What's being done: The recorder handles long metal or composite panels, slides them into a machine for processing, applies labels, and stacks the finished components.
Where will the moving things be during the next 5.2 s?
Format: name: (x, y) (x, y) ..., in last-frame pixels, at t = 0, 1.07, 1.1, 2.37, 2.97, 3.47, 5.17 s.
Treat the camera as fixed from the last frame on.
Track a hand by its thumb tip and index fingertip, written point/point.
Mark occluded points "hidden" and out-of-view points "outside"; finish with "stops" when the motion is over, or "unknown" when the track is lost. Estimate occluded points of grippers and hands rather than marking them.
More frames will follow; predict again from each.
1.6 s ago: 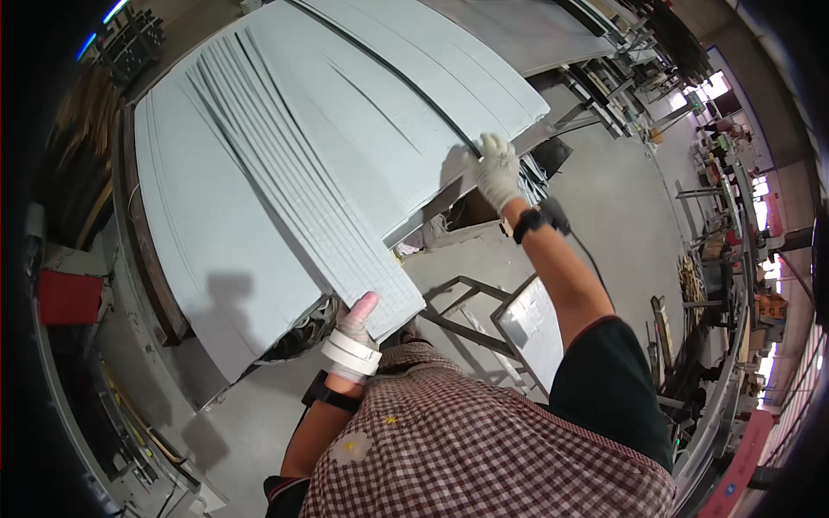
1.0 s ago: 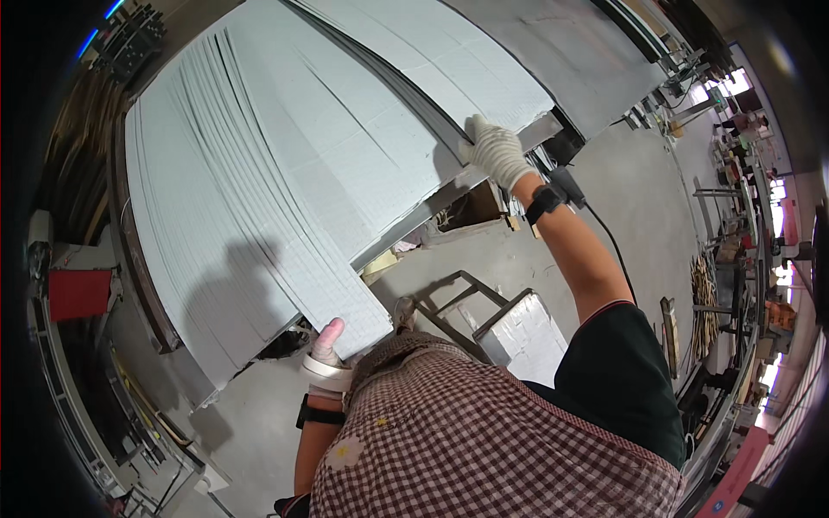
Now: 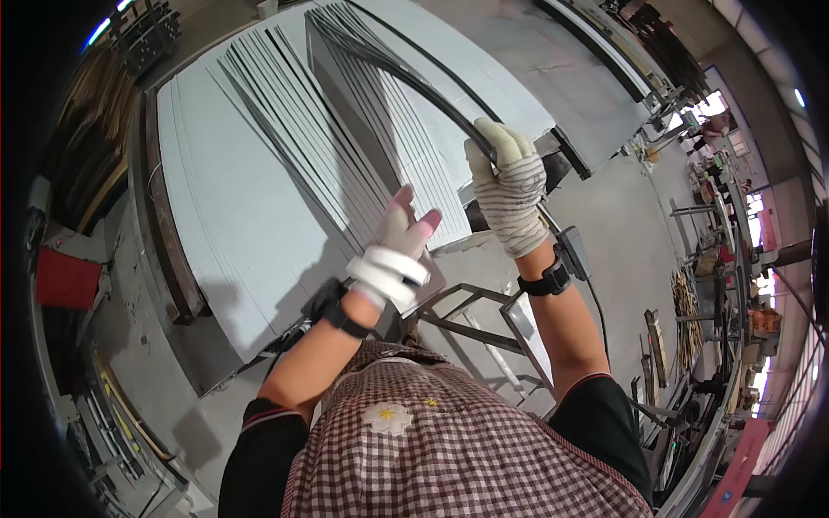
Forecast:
bundle of long grey strips: (408, 78) (483, 115) (485, 114) (427, 162) (436, 116) (440, 104) (315, 183)
left hand: (427, 214)/(404, 191) (421, 96)/(402, 75) (418, 96)/(400, 75) (401, 90)/(425, 91) (427, 88)/(442, 86) (395, 96)/(396, 78) (273, 156)/(264, 122)
right hand: (471, 149)/(479, 123) (564, 174)/(573, 151) (566, 174)/(575, 150) (497, 309)/(514, 227) (465, 202)/(494, 154) (545, 237)/(547, 181) (357, 270)/(383, 202)

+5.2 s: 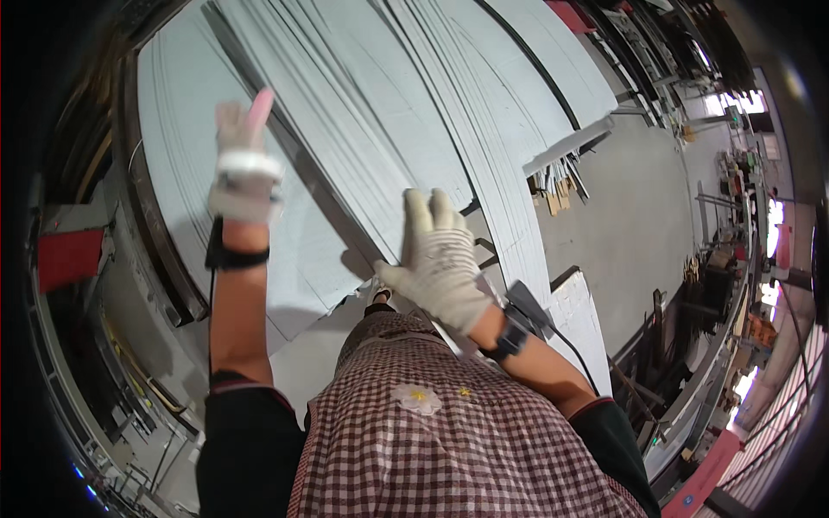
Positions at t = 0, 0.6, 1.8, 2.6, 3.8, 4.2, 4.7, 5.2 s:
bundle of long grey strips: (334, 168) (387, 208) (387, 208) (387, 208) (284, 313) (276, 327) (299, 366) (303, 382)
thin batch of grey strips: (490, 168) (501, 173) (442, 314) stops
white-topped metal stand: (575, 324) (575, 324) (471, 390) (397, 501) stops
left hand: (277, 135)/(262, 91) (415, 289)/(399, 257) (437, 367)/(424, 348) (368, 351)/(339, 318) (335, 353)/(366, 322) (320, 335)/(356, 326) (350, 421)/(338, 353) (337, 408)/(343, 366)
right hand: (386, 272)/(419, 191) (521, 231)/(529, 204) (517, 387)/(520, 386) (505, 243)/(493, 230) (356, 391)/(399, 321) (326, 409)/(358, 343) (353, 406)/(343, 348) (346, 404)/(349, 345)

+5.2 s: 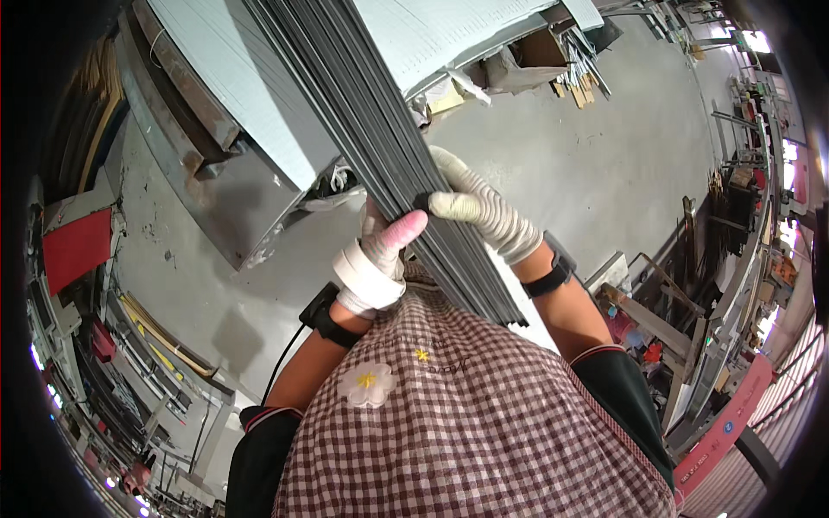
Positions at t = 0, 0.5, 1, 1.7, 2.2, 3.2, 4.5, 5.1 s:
bundle of long grey strips: (385, 142) (381, 159) (384, 155) (384, 150) (373, 149) (375, 148) (376, 122) (367, 115)
left hand: (421, 215)/(419, 174) (424, 219)/(405, 174) (436, 218)/(403, 165) (440, 220)/(403, 165) (425, 232)/(393, 174) (436, 226)/(400, 164) (430, 183)/(377, 154) (395, 157)/(353, 142)
right hand: (437, 199)/(422, 154) (435, 201)/(415, 160) (424, 196)/(413, 164) (415, 197)/(415, 160) (417, 195)/(417, 156) (406, 211)/(437, 142) (442, 165)/(431, 135) (420, 155)/(423, 124)

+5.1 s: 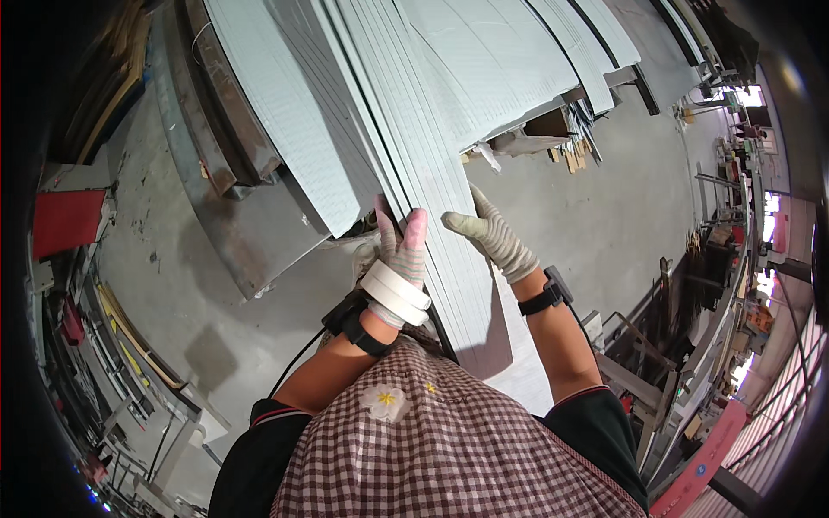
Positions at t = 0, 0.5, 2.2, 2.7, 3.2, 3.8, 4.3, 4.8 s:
bundle of long grey strips: (417, 175) (393, 179) (413, 393) (411, 384) (421, 378) (405, 372) (407, 364) (281, 352)
left hand: (427, 214)/(383, 189) (412, 252)/(361, 226) (422, 391)/(422, 384) (396, 367)/(399, 364) (409, 365)/(429, 369) (392, 363)/(396, 367) (406, 356)/(404, 357) (299, 363)/(289, 347)
right hand: (451, 217)/(449, 184) (429, 266)/(436, 188) (392, 389)/(407, 396) (392, 371)/(408, 379) (391, 371)/(407, 376) (387, 359)/(402, 366) (367, 367)/(383, 361) (296, 401)/(301, 351)

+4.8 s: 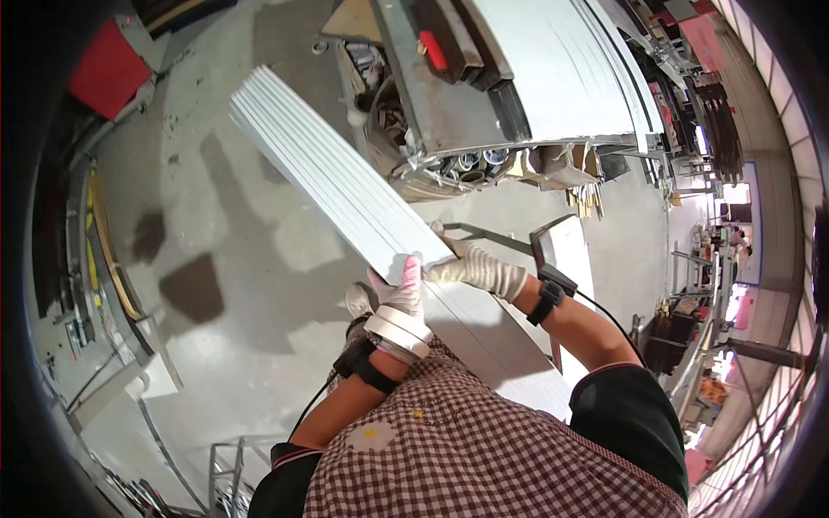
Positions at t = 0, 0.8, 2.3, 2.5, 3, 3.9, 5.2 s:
bundle of long grey strips: (395, 240) (445, 188) (449, 162) (447, 165) (443, 182) (471, 176) (471, 176)
left hand: (412, 256)/(382, 250) (451, 213)/(427, 197) (452, 207)/(417, 195) (451, 211)/(420, 196) (446, 220)/(430, 211) (443, 189)/(425, 193) (442, 235)/(452, 222)
right hand: (427, 281)/(419, 244) (473, 261)/(458, 233) (478, 252)/(477, 230) (482, 241)/(475, 226) (474, 205)/(464, 203) (495, 223)/(503, 199) (488, 234)/(470, 237)

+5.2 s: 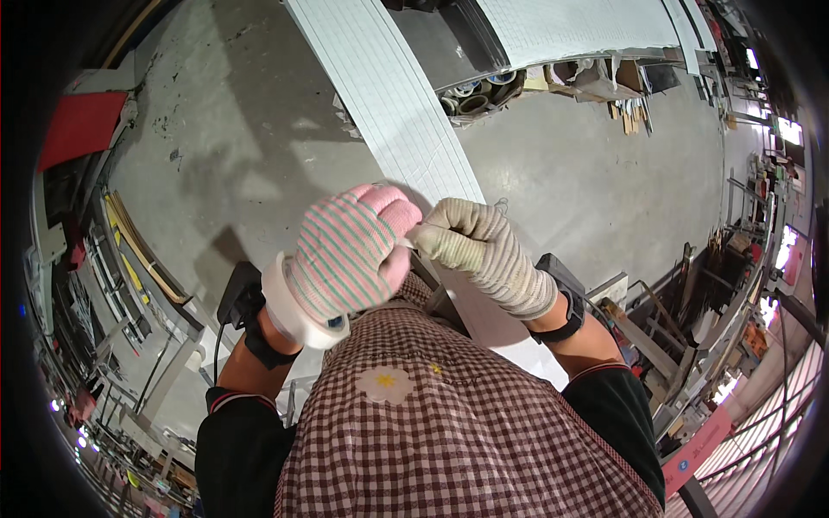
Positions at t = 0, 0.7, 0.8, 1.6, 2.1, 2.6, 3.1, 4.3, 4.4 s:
bundle of long grey strips: (412, 149) (412, 149) (412, 149) (410, 143) (411, 147) (412, 154) (424, 162) (405, 133) (413, 133)
white tape roll: (317, 308) (410, 245) (404, 245) (501, 158) (363, 224) hidden hidden hidden hidden
left hand: (377, 236)/(386, 219) (370, 216)/(378, 214) (354, 216)/(367, 223) (405, 153)/(436, 150) (359, 200)/(367, 178) (440, 187)/(452, 145) (436, 192)/(455, 163) (404, 149)/(363, 148) (420, 167)/(371, 164)
right hand: (421, 242)/(412, 235) (424, 307)/(434, 278) (419, 295)/(431, 265) (406, 221)/(428, 167) (409, 205)/(435, 156) (481, 165)/(479, 161) (456, 160)/(454, 158) (536, 234)/(533, 237) (539, 212)/(533, 214)

